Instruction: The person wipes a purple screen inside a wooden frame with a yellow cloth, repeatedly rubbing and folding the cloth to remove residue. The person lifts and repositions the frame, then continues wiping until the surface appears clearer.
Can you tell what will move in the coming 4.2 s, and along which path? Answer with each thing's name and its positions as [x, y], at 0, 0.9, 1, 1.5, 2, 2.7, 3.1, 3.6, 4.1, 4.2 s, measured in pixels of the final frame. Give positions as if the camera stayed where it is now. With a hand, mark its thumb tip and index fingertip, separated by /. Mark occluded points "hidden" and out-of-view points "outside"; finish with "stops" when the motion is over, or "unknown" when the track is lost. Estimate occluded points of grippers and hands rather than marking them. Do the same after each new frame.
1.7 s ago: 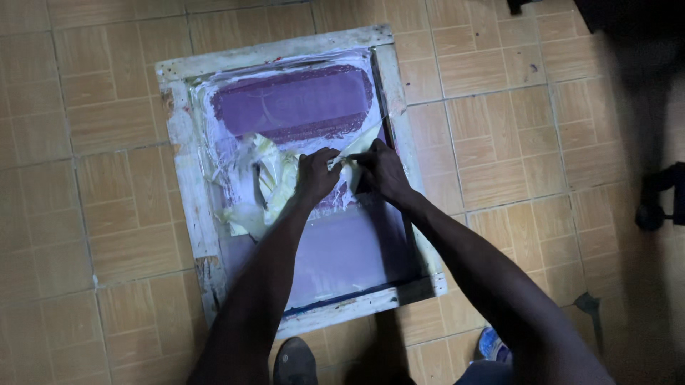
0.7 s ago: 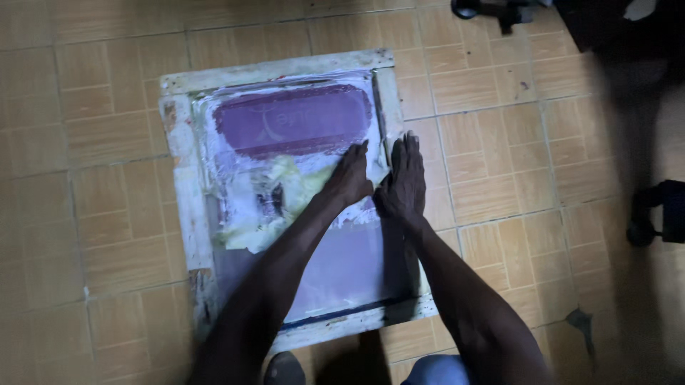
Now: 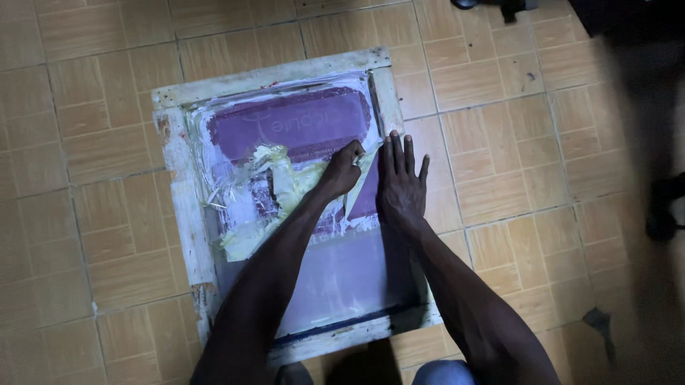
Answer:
left hand: [351, 170]/[361, 158] [336, 168]/[347, 159] [336, 169]/[347, 161] [323, 174]/[331, 161] [361, 162]/[340, 120] [382, 127]/[365, 114] [387, 119]/[371, 118] [380, 122]/[370, 129] [366, 118]/[360, 128] [365, 117]/[359, 127]
right hand: [390, 179]/[387, 138] [393, 179]/[387, 136] [394, 179]/[387, 137] [388, 176]/[384, 136] [362, 181]/[370, 150] [371, 170]/[371, 142] [371, 168]/[374, 144] [372, 160]/[372, 140] [376, 159]/[369, 135] [376, 159]/[370, 135]

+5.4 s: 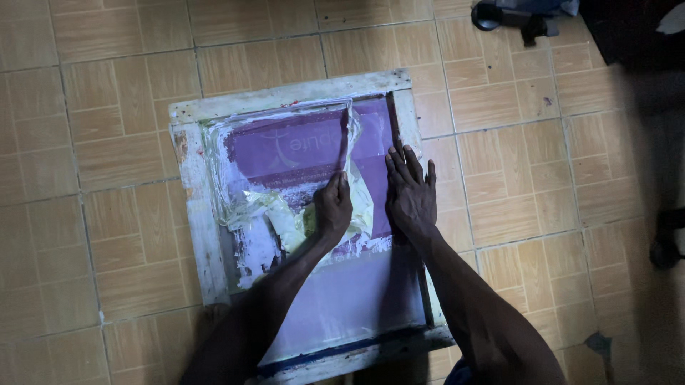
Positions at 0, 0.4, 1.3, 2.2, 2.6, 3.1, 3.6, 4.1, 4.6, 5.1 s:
wooden frame with purple screen: [310, 222] [310, 222] [317, 231] [333, 240] [344, 232] [388, 243] [386, 242] [386, 239] [390, 245] [389, 239]
crumpled yellow-white cloth: [305, 219] [306, 219] [312, 224] [376, 236] [376, 236] [376, 236] [376, 236] [376, 236] [376, 236] [375, 214]
left hand: [341, 176]/[348, 192] [346, 188]/[349, 204] [331, 265]/[327, 235] [244, 251]/[208, 232] [258, 250]/[224, 242] [304, 252]/[268, 238] [303, 245]/[270, 228] [303, 231]/[283, 196] [322, 229]/[289, 195] [310, 225]/[296, 190]
right hand: [392, 186]/[385, 156] [391, 181]/[384, 156] [386, 191]/[382, 160] [409, 207]/[443, 165] [438, 216]/[444, 215] [485, 236]/[490, 241] [477, 242]/[494, 239] [475, 236]/[494, 237] [478, 197]/[504, 193] [414, 142]/[431, 130]

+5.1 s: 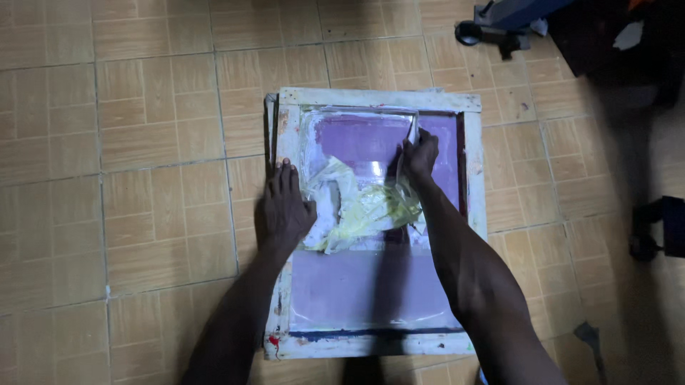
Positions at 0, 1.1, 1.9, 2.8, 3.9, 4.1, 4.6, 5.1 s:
crumpled yellow-white cloth: [367, 204] [363, 213] [369, 204] [362, 206] [362, 217] stops
left hand: [307, 203]/[295, 169] [296, 161]/[295, 130] [302, 149]/[296, 132] [297, 154]/[295, 136] [307, 153]/[297, 135] [305, 152]/[301, 141] [296, 152]/[299, 144] [299, 156]/[298, 142]
right hand: [404, 141]/[418, 130] [359, 170]/[365, 164] [427, 159]/[435, 141] [355, 121]/[363, 120] [343, 165]/[339, 157] [341, 176]/[343, 172] [325, 218]/[333, 203] [341, 171]/[331, 165]

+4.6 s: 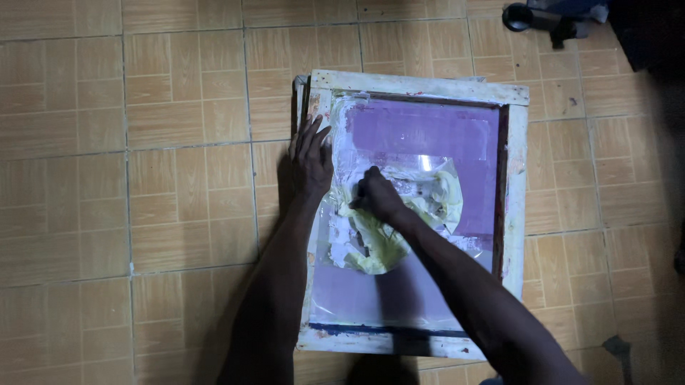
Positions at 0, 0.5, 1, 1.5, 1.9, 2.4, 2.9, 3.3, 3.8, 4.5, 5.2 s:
left hand: [329, 139]/[332, 131] [331, 144]/[332, 129] [322, 142]/[325, 124] [327, 142]/[324, 122] [327, 140]/[325, 121] [334, 143]/[326, 120] [339, 148]/[325, 122] [322, 138]/[325, 122] [323, 142]/[324, 122] [322, 140]/[324, 121] [314, 140]/[311, 134]
right hand: [352, 209]/[361, 194] [374, 162]/[363, 155] [318, 111]/[335, 112] [327, 97]/[339, 106] [341, 126]/[346, 131] [366, 200]/[371, 196] [357, 128]/[352, 111] [341, 105]/[336, 98] [349, 157]/[346, 150] [381, 234]/[377, 232] [338, 130]/[332, 116]

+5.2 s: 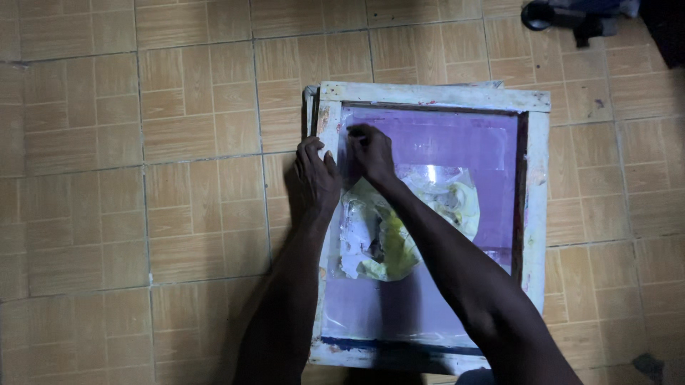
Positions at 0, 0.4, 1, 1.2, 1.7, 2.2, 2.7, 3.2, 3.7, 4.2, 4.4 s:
left hand: [327, 153]/[324, 148] [326, 154]/[324, 146] [324, 152]/[321, 144] [332, 156]/[320, 143] [341, 151]/[325, 142] [344, 152]/[328, 145] [338, 151]/[340, 134] [341, 151]/[342, 131] [340, 152]/[343, 133] [336, 152]/[337, 138] [339, 152]/[337, 137]
right hand: [351, 142]/[345, 128] [344, 110]/[341, 116] [325, 122]/[327, 113] [331, 110]/[323, 110] [365, 184]/[369, 180] [398, 197]/[391, 186] [349, 194]/[352, 187] [374, 219]/[374, 211] [379, 245]/[385, 233] [410, 227]/[402, 217] [357, 223]/[351, 212]

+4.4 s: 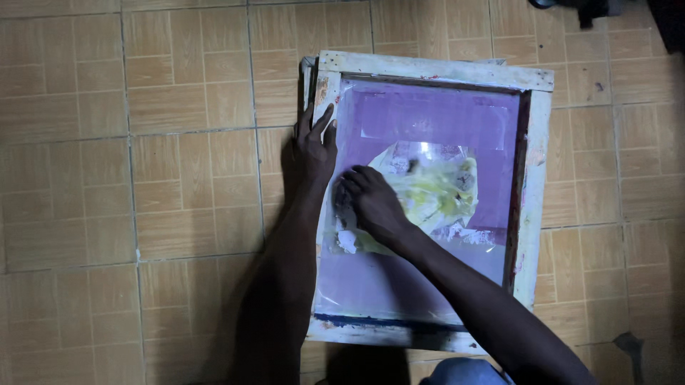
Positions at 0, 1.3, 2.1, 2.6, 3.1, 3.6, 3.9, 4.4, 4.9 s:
crumpled yellow-white cloth: [408, 195] [428, 200] [434, 193] [441, 198] [423, 195] stops
left hand: [334, 125]/[333, 109] [349, 133]/[335, 103] [337, 138]/[335, 107] [349, 128]/[331, 105] [389, 166]/[375, 155] [385, 171]/[384, 169] [386, 173]/[388, 172] [384, 186]/[393, 182] [430, 207]/[435, 211]
right hand: [350, 200]/[345, 188] [373, 229]/[372, 202] [417, 206]/[413, 207] [459, 223]/[484, 192] [428, 230]/[454, 191] [435, 221]/[443, 194] [431, 219]/[439, 196] [438, 209]/[441, 198] [435, 210]/[442, 203]

